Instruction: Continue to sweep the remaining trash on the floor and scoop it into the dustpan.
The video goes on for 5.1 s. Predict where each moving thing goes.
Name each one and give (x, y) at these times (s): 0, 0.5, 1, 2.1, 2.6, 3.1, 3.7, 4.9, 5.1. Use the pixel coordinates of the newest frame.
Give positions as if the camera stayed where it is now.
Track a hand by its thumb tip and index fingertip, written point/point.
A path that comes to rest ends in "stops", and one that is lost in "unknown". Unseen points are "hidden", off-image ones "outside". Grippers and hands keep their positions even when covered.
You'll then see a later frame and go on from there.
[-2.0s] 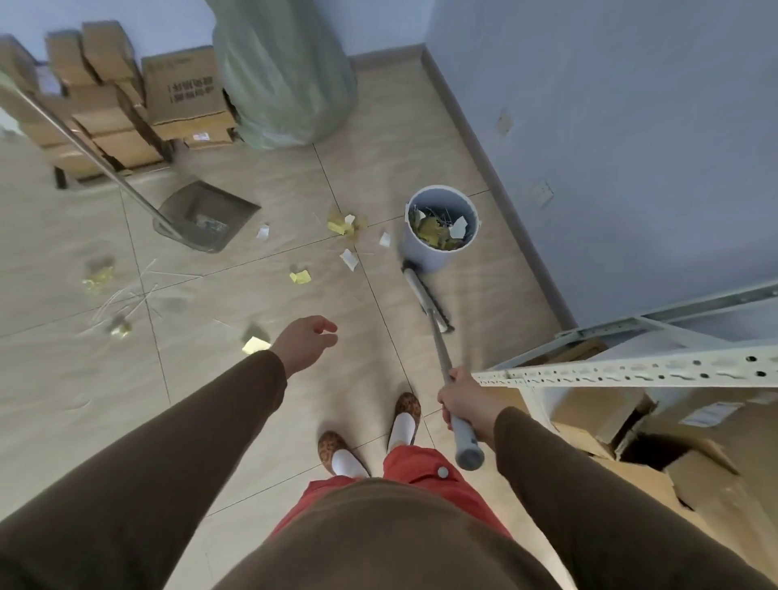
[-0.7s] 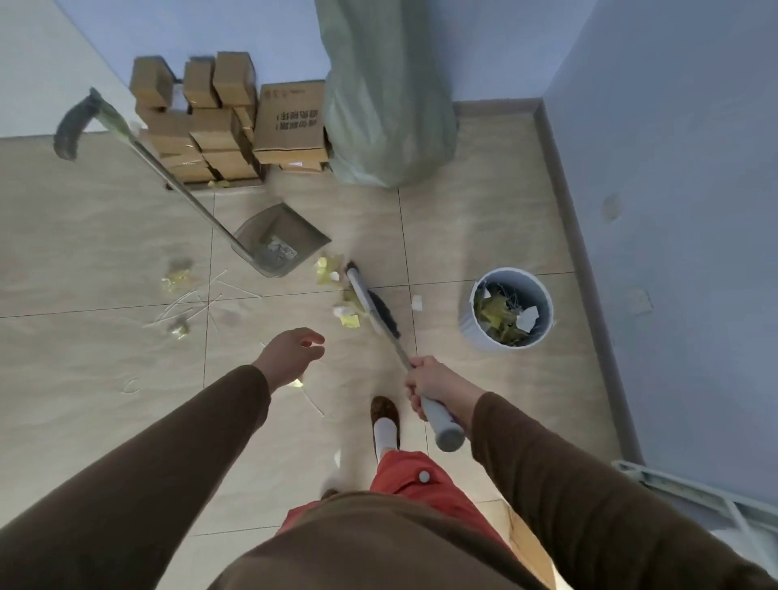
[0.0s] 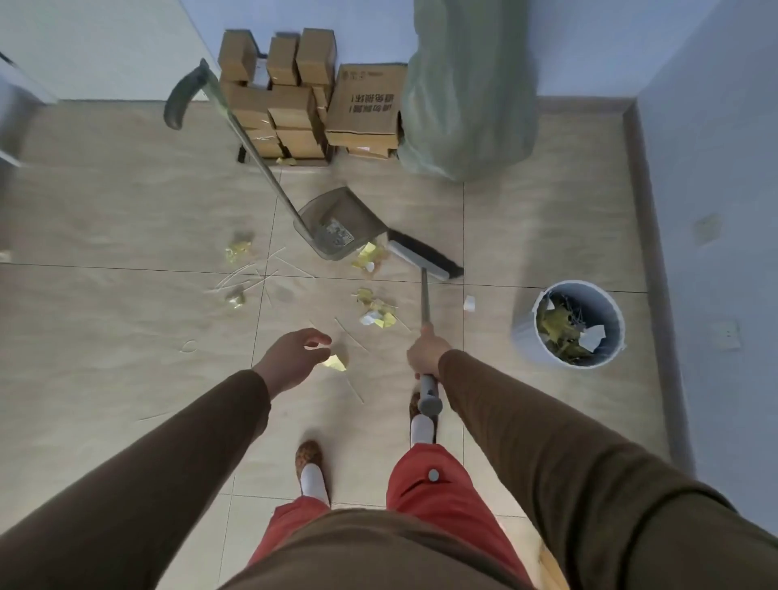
grey long-handled broom: (425, 298) (332, 424) (427, 377) (212, 573) (279, 500) (395, 410) (293, 427) (177, 261) (225, 316)
left hand: (326, 349)/(331, 342) (238, 403)/(248, 392) (220, 436)/(228, 427) (97, 535)/(115, 519) (148, 482)/(162, 469) (226, 436)/(236, 424) (191, 424)/(202, 410) (44, 373)/(57, 365) (65, 387)/(74, 378)
right hand: (422, 350)/(425, 338) (366, 523)/(360, 486) (413, 417)/(430, 398) outside (255, 576)/(279, 539) (364, 457)/(384, 429) (296, 507)/(303, 474) (219, 293)/(215, 286) (283, 343)/(273, 336)

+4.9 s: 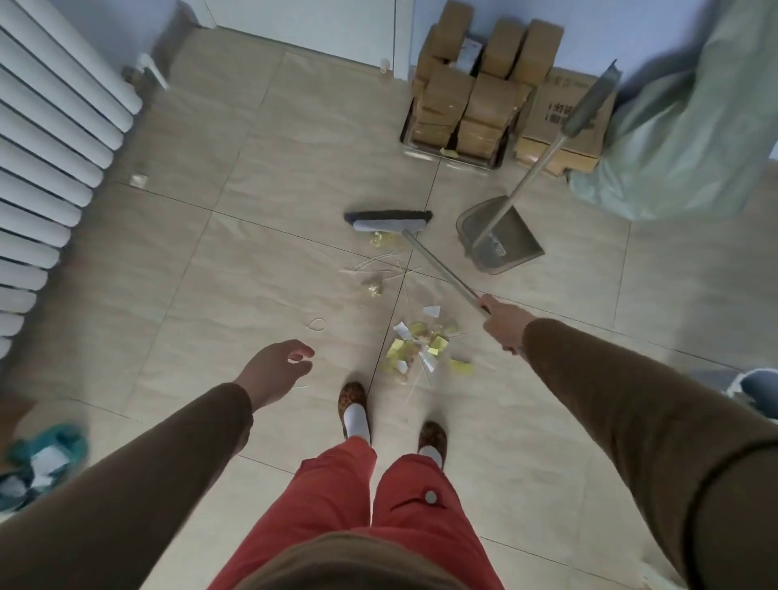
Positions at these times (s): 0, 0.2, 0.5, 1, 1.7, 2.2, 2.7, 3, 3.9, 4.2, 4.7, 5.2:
grey long-handled broom: (445, 270) (494, 347) (538, 401) (272, 415) (477, 533) (474, 402) (663, 477) (741, 376) (721, 307) (720, 398) (680, 527) (639, 583)
translucent long-handled dustpan: (497, 236) (497, 236) (497, 236) (497, 236) (497, 236) (497, 236) (497, 236) (497, 236) (493, 237) (483, 251) (419, 332) (381, 431)
pile of yellow and white paper scraps: (419, 344) (419, 344) (419, 344) (419, 344) (460, 365) (481, 372) stops
left hand: (306, 364)/(313, 357) (334, 389)/(339, 379) (357, 411)/(363, 400) (280, 479)/(285, 465) (311, 515)/(319, 503) (346, 490)/(352, 480) (472, 414)/(474, 404) (557, 317)/(563, 303) (629, 134)/(594, 140) (533, 275)/(536, 276) (437, 492)/(433, 484) outside
right hand: (497, 321)/(479, 308) (583, 403)/(557, 387) (652, 489)/(625, 459) (290, 437)/(286, 440) (515, 573)/(512, 572) (501, 418)/(491, 426) (708, 532)/(699, 534) (717, 397)/(729, 412) (715, 340)/(701, 351) (708, 441)/(694, 440) (673, 582)/(663, 562) outside

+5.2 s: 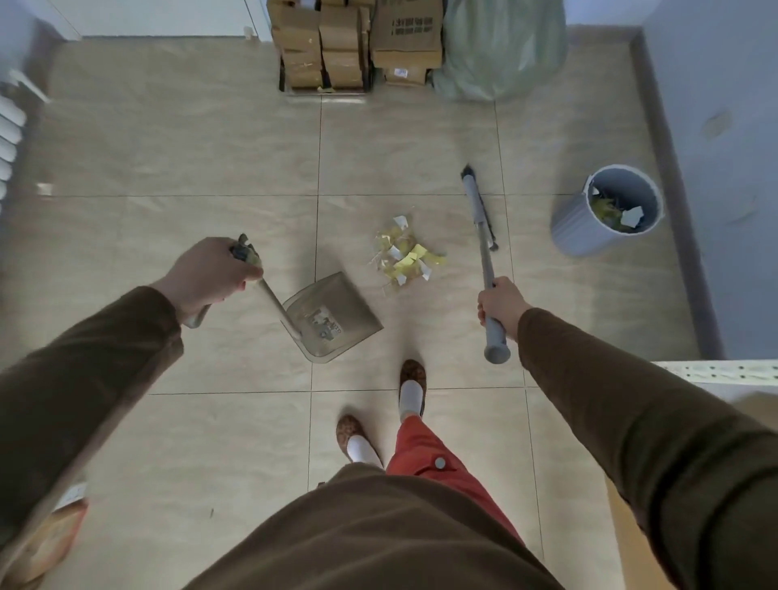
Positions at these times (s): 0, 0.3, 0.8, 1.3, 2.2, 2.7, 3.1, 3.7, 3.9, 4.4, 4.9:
grey long-handled broom: (486, 262) (447, 290) (439, 276) (434, 247) (436, 323) (466, 305) (470, 310) (462, 358) (471, 347) (458, 324) (322, 318)
translucent long-handled dustpan: (329, 319) (355, 309) (368, 296) (367, 295) (361, 299) (360, 305) (358, 318) (357, 306) (352, 288) (312, 271) (249, 216)
pile of yellow and white paper scraps: (406, 255) (406, 255) (381, 255) (379, 262) (366, 296) (360, 298) (362, 311) (358, 302) (355, 285) (312, 268) (250, 217)
left hand: (255, 275)/(250, 277) (302, 257)/(299, 256) (310, 250)/(311, 251) (310, 246)/(311, 248) (323, 252)/(314, 262) (310, 270)/(309, 274) (317, 269)/(314, 276) (281, 297)/(286, 299) (264, 296)/(269, 295) (211, 297)/(214, 292) (150, 248)/(155, 244)
right hand: (485, 298)/(484, 289) (438, 323)/(445, 308) (448, 311)/(446, 302) (455, 280)/(451, 266) (469, 362)/(459, 343) (505, 365)/(496, 337) (483, 350)/(481, 333) (516, 418)/(498, 386) (526, 413)/(510, 377) (511, 382)/(502, 351) (346, 342)/(353, 341)

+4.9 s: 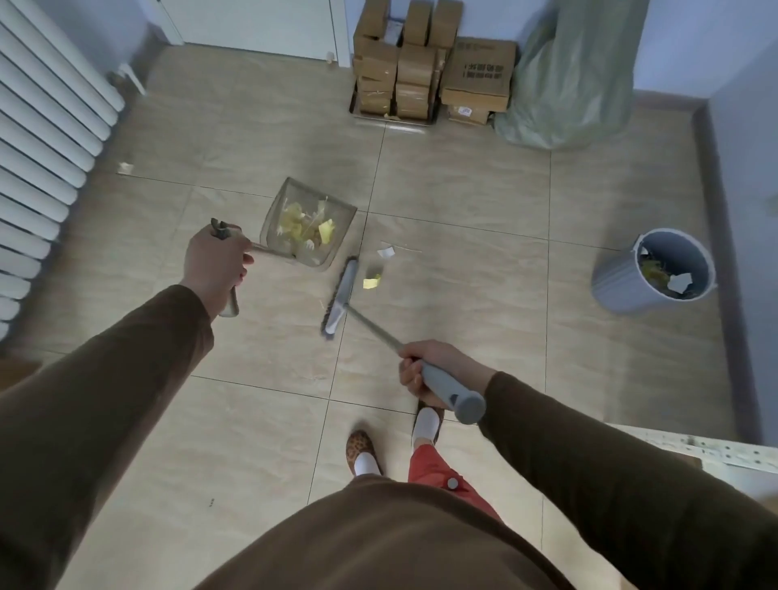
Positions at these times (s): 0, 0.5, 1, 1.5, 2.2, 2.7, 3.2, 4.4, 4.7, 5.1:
grey long-handled broom: (379, 333) (346, 299) (486, 272) (492, 198) (539, 289) (519, 353) (489, 353) (491, 411) (473, 391) (485, 431)
translucent long-handled dustpan: (306, 224) (328, 165) (377, 194) (396, 232) (437, 286) (433, 315) (420, 327) (377, 356) (376, 362) (367, 370)
pile of yellow and white paper scraps: (305, 225) (334, 160) (385, 187) (408, 219) (445, 277) (440, 310) (423, 325) (378, 355) (376, 364) (366, 373)
left hand: (242, 242)/(246, 239) (253, 190)/(248, 184) (291, 203)/(289, 200) (312, 226)/(311, 226) (371, 260)/(372, 262) (374, 280)/(379, 282) (367, 293)/(371, 292) (323, 306)/(322, 308) (327, 316)/(321, 318) (297, 342)/(301, 338)
right hand: (398, 360)/(405, 360) (372, 308)/(373, 308) (516, 285)/(513, 291) (510, 226)/(505, 214) (588, 337)/(578, 331) (569, 402)/(549, 380) (514, 403)/(506, 384) (542, 467)/(523, 437) (504, 446)/(495, 421) (535, 498)/(519, 463)

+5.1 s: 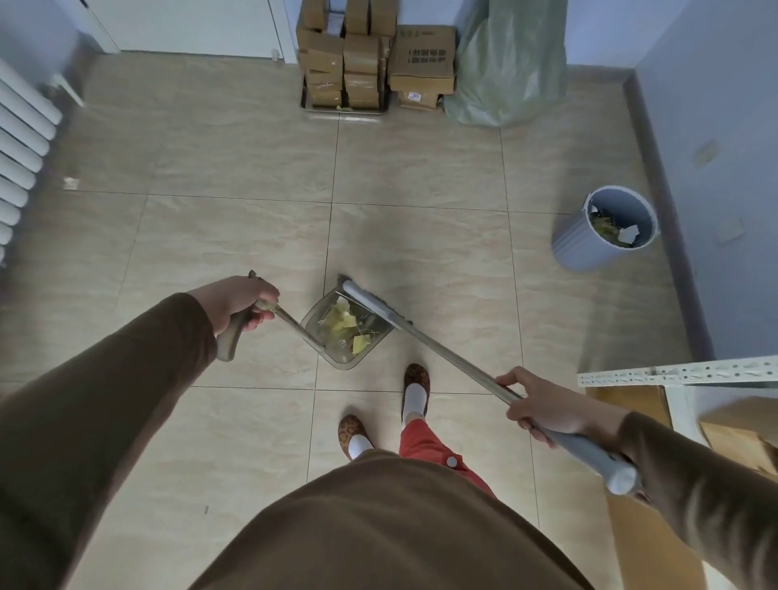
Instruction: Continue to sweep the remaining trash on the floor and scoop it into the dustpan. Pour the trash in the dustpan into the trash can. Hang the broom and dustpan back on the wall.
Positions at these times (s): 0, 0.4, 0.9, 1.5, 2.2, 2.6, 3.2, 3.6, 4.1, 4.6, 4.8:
grey long-handled broom: (462, 364) (484, 330) (489, 301) (544, 332) (650, 338) (670, 336) (665, 321) (663, 291) (660, 201) (724, 24) outside
translucent long-handled dustpan: (345, 327) (337, 284) (379, 206) (562, 128) outside outside outside outside (722, 33) outside outside
pile of yellow and white paper scraps: (344, 325) (337, 285) (378, 207) (558, 128) outside (761, 186) (611, 223) stops
left hand: (274, 306)/(277, 304) (259, 281)/(262, 279) (308, 212)/(308, 191) (476, 143)/(469, 127) (671, 171)/(690, 172) (638, 223)/(648, 221) (663, 191)/(685, 189) (650, 163)/(674, 163) (635, 42)/(646, 56) outside outside
right hand: (513, 413)/(496, 387) (530, 383)/(522, 357) (504, 326)/(510, 328) (561, 345)/(567, 349) (659, 360)/(674, 368) (681, 359)/(695, 364) (680, 343)/(693, 348) (679, 314)/(696, 320) (684, 204)/(689, 211) (755, 4)/outside outside

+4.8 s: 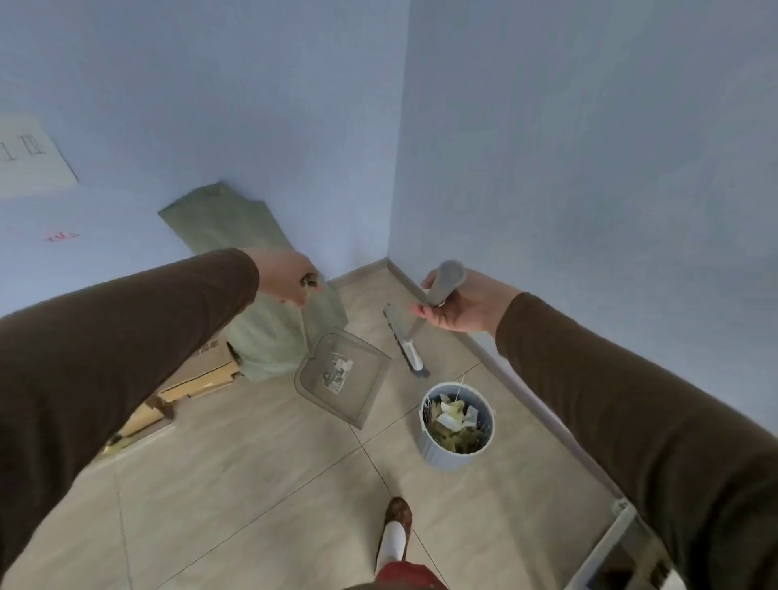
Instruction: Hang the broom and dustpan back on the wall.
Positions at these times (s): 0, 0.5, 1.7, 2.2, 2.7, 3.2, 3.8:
grey long-handled broom: (417, 324) (470, 135) (556, 31) outside stops
translucent long-handled dustpan: (340, 377) (395, 235) (485, 12) (503, 0) (517, 4) (512, 24) (509, 34)
left hand: (306, 302)/(316, 292) (384, 117)/(385, 105) outside outside outside outside outside
right hand: (430, 283)/(429, 289) (515, 29)/(479, 93) outside outside outside outside outside

